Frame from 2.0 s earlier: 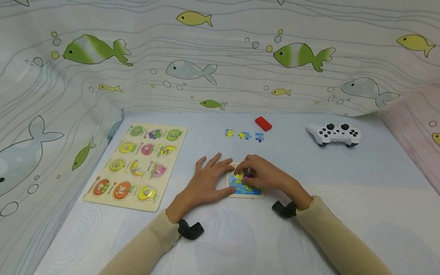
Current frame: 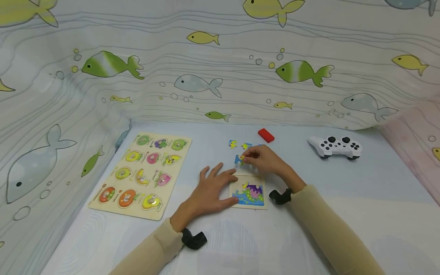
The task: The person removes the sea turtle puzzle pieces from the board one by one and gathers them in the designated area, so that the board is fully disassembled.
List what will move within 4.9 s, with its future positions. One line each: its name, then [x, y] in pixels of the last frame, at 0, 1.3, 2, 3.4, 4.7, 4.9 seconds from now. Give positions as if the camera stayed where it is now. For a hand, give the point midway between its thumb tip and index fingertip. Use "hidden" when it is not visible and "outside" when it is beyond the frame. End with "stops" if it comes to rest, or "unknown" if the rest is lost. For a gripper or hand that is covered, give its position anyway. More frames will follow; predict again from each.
blue and yellow puzzle piece: [240, 160] [232, 156] stops
right hand: [238, 161] [230, 155] [230, 155] [229, 156] [247, 181] [247, 182]

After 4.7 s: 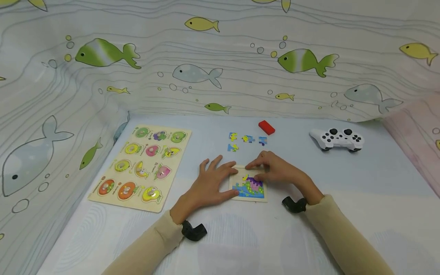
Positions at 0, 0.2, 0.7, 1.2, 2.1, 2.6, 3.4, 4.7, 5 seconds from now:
green, yellow and purple puzzle piece: [248, 182] [248, 182] [248, 182] [249, 183] [249, 182] [249, 182] [249, 181] [253, 165] [252, 160]
right hand: [247, 174] [247, 176] [245, 181] [245, 181] [243, 183] [242, 185] [243, 185] [248, 165] [248, 161]

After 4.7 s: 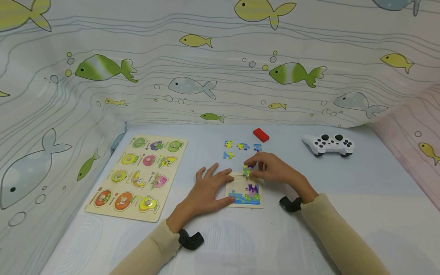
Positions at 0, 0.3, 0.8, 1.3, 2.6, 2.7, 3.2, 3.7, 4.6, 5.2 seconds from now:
green, yellow and purple puzzle piece: [247, 171] [247, 166] [244, 162] [243, 160] stops
right hand: [243, 171] [243, 167] [240, 163] [238, 160] [236, 158] [236, 158] [239, 156] [246, 167] [251, 181] [251, 187]

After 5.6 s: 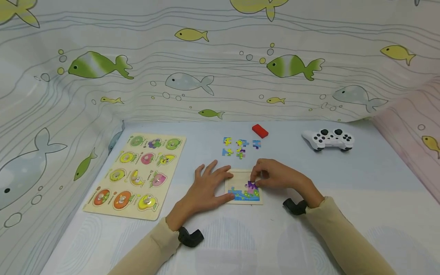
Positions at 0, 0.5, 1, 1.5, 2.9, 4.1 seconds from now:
purple and pink puzzle piece: [252, 185] [252, 185] [252, 185] [252, 185] [252, 184] [252, 176]

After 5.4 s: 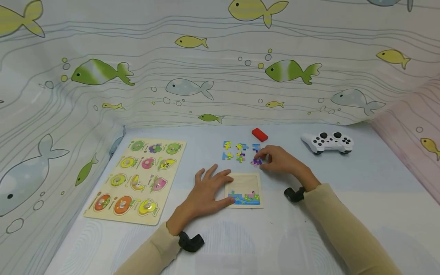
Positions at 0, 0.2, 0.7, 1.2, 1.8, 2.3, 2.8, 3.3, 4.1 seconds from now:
right hand: [254, 164] [253, 162] [253, 160] [253, 159] [254, 163] [247, 171] [239, 183] [236, 188] [233, 195]

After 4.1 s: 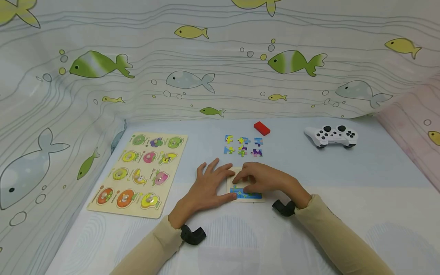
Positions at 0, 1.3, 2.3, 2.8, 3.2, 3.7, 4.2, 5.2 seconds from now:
blue corner puzzle piece: [236, 193] [236, 193] [236, 193] [236, 193] [236, 192] [236, 189] [239, 187] [238, 162]
right hand: [235, 190] [235, 191] [236, 189] [236, 190] [235, 191] [233, 188] [234, 184] [236, 160]

